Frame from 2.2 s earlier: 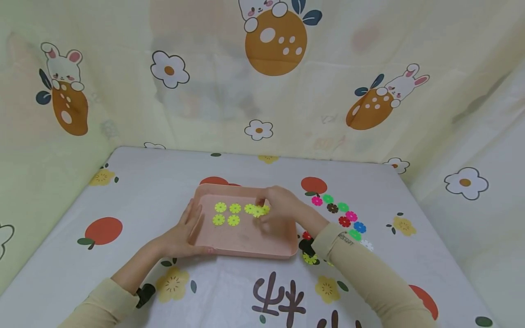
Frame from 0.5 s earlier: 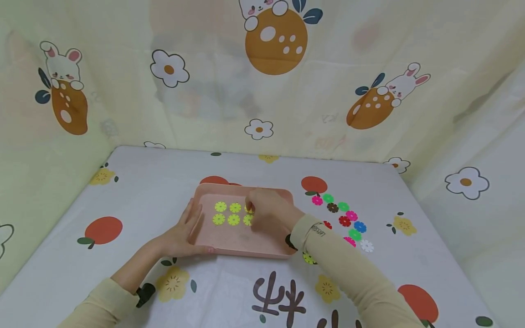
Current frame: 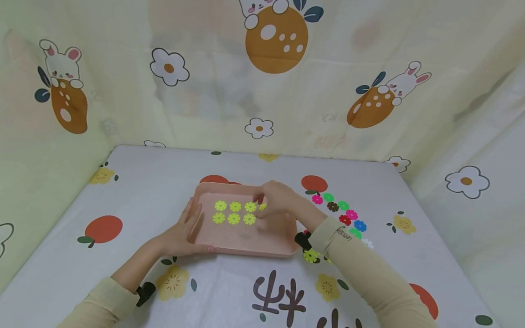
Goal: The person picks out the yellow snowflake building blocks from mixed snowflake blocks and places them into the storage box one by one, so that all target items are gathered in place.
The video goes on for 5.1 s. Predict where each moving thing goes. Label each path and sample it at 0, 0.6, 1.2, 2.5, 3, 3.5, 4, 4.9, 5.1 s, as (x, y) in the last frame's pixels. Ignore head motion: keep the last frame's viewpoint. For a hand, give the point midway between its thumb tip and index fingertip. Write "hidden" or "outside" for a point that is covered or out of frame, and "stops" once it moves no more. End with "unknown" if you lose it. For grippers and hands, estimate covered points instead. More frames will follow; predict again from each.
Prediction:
yellow snowflake block: hidden hidden (319, 249) (318, 249) (319, 249) (318, 249) (319, 248) (310, 232) (304, 227)
right hand: (264, 209) (280, 208) (304, 214) (323, 246) (325, 248) (325, 249) (325, 248) (316, 233) (309, 228)

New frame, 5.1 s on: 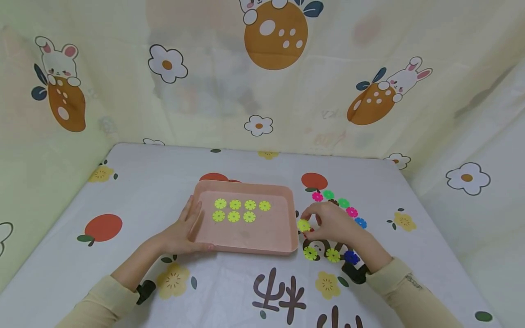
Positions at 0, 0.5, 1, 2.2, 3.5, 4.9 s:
yellow snowflake block: (304, 225) (287, 219) (272, 216) (264, 219) stops
right hand: (309, 226) (293, 220) (279, 217) (274, 217) (309, 222) (315, 251)

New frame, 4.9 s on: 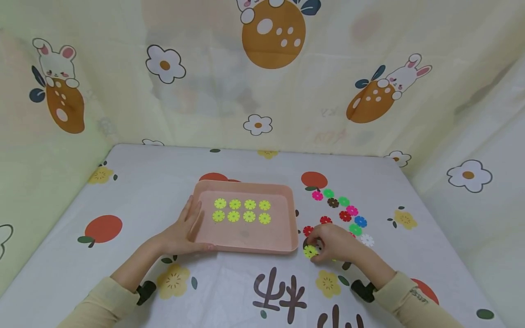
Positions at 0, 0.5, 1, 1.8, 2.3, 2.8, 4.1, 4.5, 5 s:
yellow snowflake block: (311, 251) (311, 250) (309, 237) (286, 217) (262, 212) (242, 215) (232, 233) stops
right hand: (315, 250) (315, 250) (314, 237) (293, 218) (268, 213) (249, 217) (242, 223) (245, 217) (268, 214)

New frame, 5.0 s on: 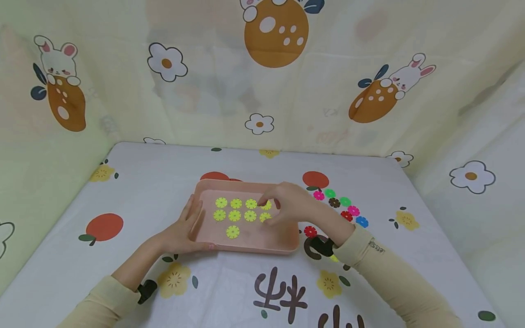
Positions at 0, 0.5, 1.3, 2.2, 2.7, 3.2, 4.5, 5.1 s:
yellow snowflake block: (334, 258) (334, 258) (334, 258) (334, 253) (334, 255) (334, 253) (298, 231) (269, 229)
right hand: (270, 214) (302, 220) (334, 242) (340, 254) (340, 255) (340, 254) (304, 233) (278, 231)

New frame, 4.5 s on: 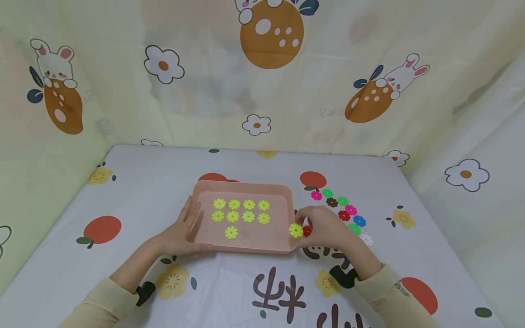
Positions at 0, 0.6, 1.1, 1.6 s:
yellow snowflake block: (295, 231) (267, 229) (255, 231) (249, 231)
right hand: (302, 233) (276, 231) (262, 233) (258, 231)

